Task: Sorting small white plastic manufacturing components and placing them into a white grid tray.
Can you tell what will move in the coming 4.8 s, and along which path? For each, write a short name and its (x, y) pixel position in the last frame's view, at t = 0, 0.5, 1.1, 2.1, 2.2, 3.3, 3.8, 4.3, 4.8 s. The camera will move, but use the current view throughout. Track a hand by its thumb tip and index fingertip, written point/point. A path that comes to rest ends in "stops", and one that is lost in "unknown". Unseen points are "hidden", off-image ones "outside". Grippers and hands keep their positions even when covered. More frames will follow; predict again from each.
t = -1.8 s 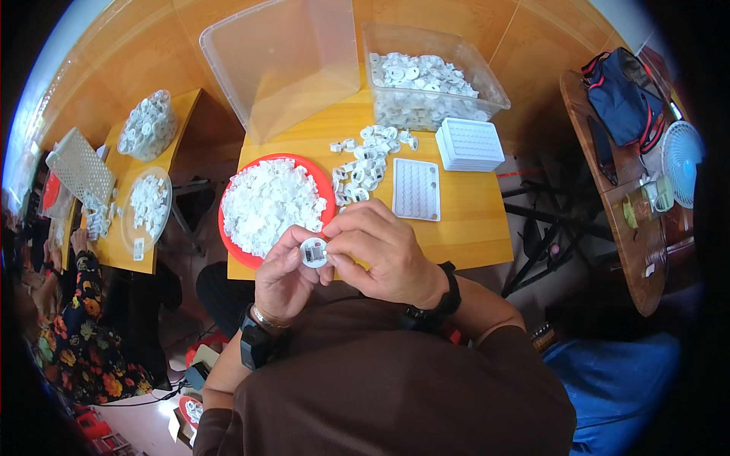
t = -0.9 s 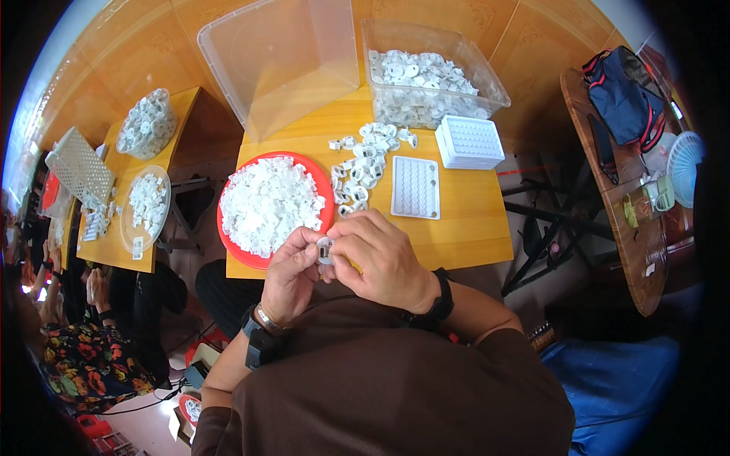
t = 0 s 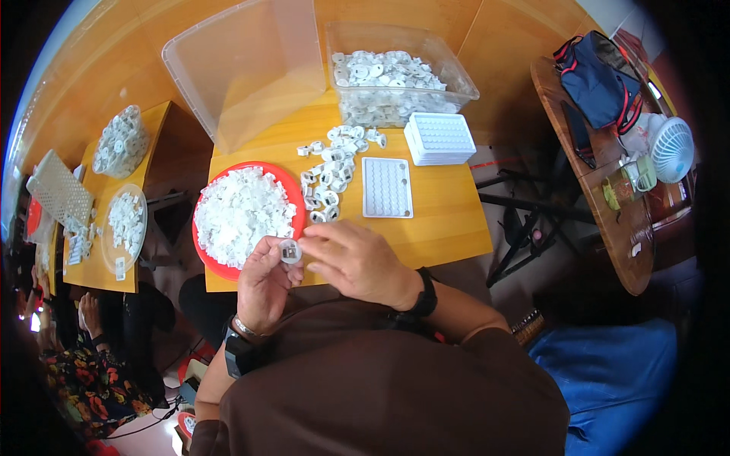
small metal button cell: (407, 212) (406, 211) hidden (288, 256) (288, 256) hidden hidden hidden hidden
left hand: (272, 247)/(284, 247) (275, 245)/(288, 246) (273, 250)/(286, 250) (276, 253)/(289, 249) (277, 253)/(289, 250) (288, 255)/(303, 251) stops
right hand: (319, 259)/(311, 244) (410, 220)/(410, 210) (409, 213)/(411, 210) (307, 253)/(305, 247) stops

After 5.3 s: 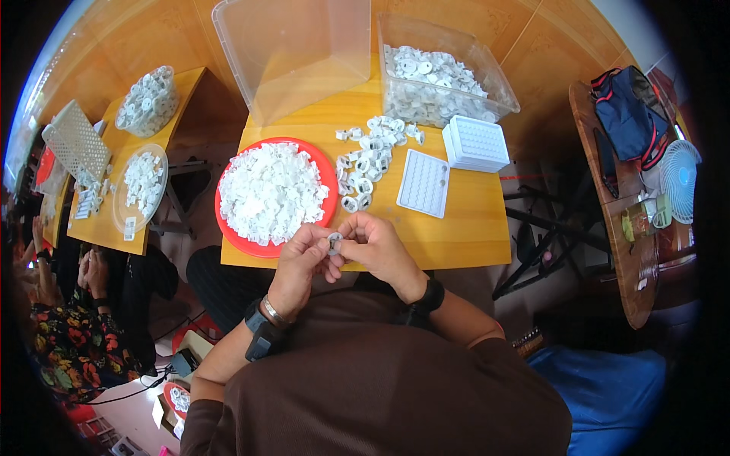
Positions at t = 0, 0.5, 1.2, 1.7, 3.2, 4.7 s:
round white plastic housing: (334, 243) (331, 244) (278, 237) (273, 236) (279, 237) (281, 240)
small white plastic insert: hidden hidden hidden (301, 190) (298, 214) (286, 231)
left hand: (324, 237)/(333, 238) (319, 237)/(328, 237) (263, 233)/(274, 232) (257, 233)/(270, 234) (261, 232)/(275, 234) (266, 233)/(283, 231)
right hand: (335, 241)/(338, 239) (335, 240)/(335, 241) (303, 199)/(305, 190) (303, 193)/(303, 189) (297, 209)/(296, 205) (290, 230)/(289, 226)

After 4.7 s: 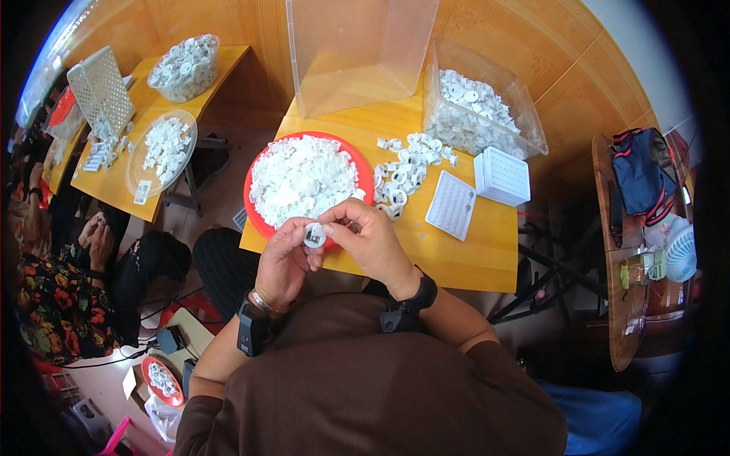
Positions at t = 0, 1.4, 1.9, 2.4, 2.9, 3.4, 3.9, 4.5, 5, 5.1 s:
left hand: (299, 226)/(315, 226) (316, 237)/(325, 229) (317, 240)/(321, 231) (317, 240)/(323, 222) (319, 246)/(327, 224) (319, 245)/(329, 226) (316, 247)/(324, 223) (316, 241)/(322, 224) (304, 248)/(312, 239) (303, 248)/(311, 240)
right hand: (325, 227)/(325, 223) (331, 233)/(335, 227) (328, 239)/(332, 233) (329, 232)/(331, 227) (327, 237)/(332, 233) (332, 225)/(335, 231) (330, 238)/(332, 227) (335, 235)/(331, 224) (323, 246)/(320, 237) (322, 247)/(320, 237)

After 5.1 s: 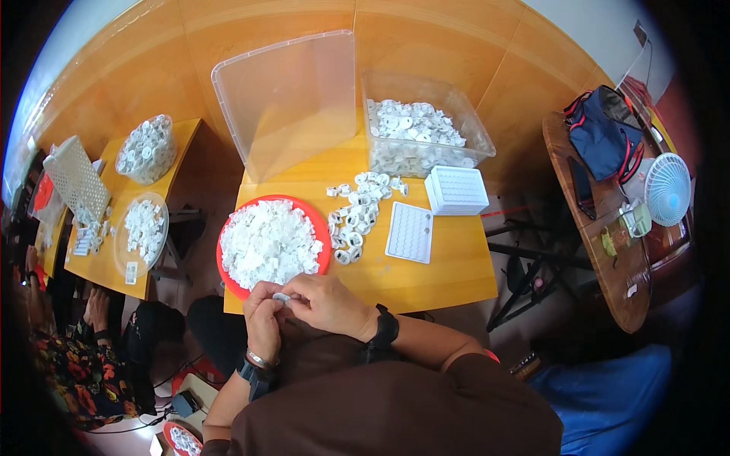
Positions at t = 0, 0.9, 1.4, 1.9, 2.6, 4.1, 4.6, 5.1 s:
round white plastic housing: hidden hidden hidden hidden (381, 198) (306, 290) stops
left hand: (277, 303)/(283, 294) (288, 300)/(296, 286) (291, 301)/(301, 289) (297, 300)/(307, 290) (299, 301)/(308, 292) (295, 287)/(302, 285) stops
right hand: (292, 299)/(288, 291) (415, 174)/(414, 170) (427, 215)/(426, 213) (390, 210)/(392, 206) (386, 195)/(385, 192) (407, 243)/(407, 240) (427, 231)/(429, 229) (372, 258)/(375, 257)

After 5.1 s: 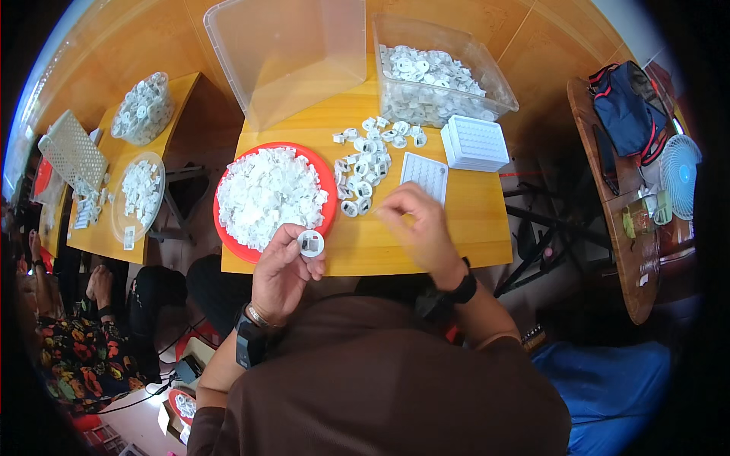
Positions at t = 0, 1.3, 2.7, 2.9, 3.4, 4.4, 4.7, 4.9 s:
white grid tray: (423, 181) (423, 181) (423, 181) (423, 181) (415, 190) stops
left hand: (292, 242)/(305, 237) (297, 244)/(308, 241) (300, 250)/(310, 249) (299, 250)/(309, 249) (298, 250)/(309, 250) (303, 250)/(308, 242) (308, 257)/(314, 246) (309, 257)/(316, 246)
right hand: (383, 212)/(386, 210) (333, 242)/(334, 239) (440, 173)/(441, 173) (442, 174)/(442, 174) (437, 186)/(434, 179) (330, 249)/(326, 249) (328, 252)/(329, 249) (325, 253)/(326, 244)

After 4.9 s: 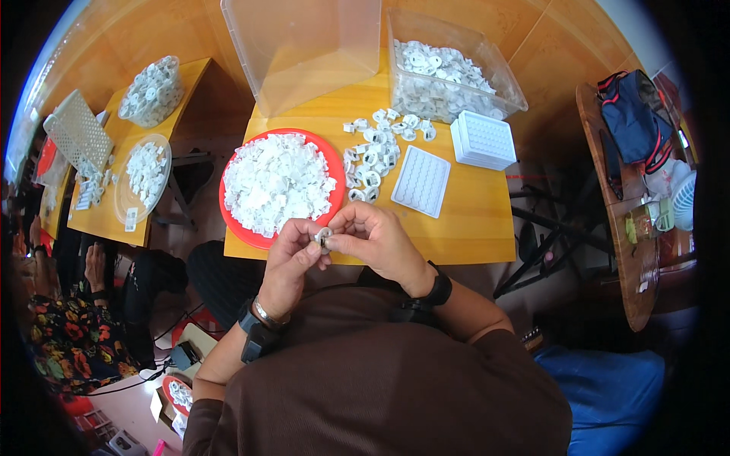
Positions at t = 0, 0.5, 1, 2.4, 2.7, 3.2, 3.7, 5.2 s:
round white plastic housing: (324, 238) (326, 238) (325, 237) (275, 235) (276, 236) (267, 240) (269, 242) (275, 239)
white grid tray: (421, 181) (421, 181) (421, 181) (433, 174) (504, 122) (484, 136) stops
left hand: (314, 243)/(322, 233) (318, 241)/(328, 235) (315, 237)/(323, 230) (263, 237)/(268, 229) (264, 236)/(270, 230) (253, 242)/(259, 235) (255, 244)/(261, 235) (261, 240)/(270, 234)
right hand: (331, 240)/(332, 231) (330, 234)/(333, 232) (328, 235)/(329, 229) (443, 202)/(445, 205) (495, 135)/(496, 138) (467, 125)/(465, 127) (443, 123)/(445, 125) (292, 216)/(286, 212)

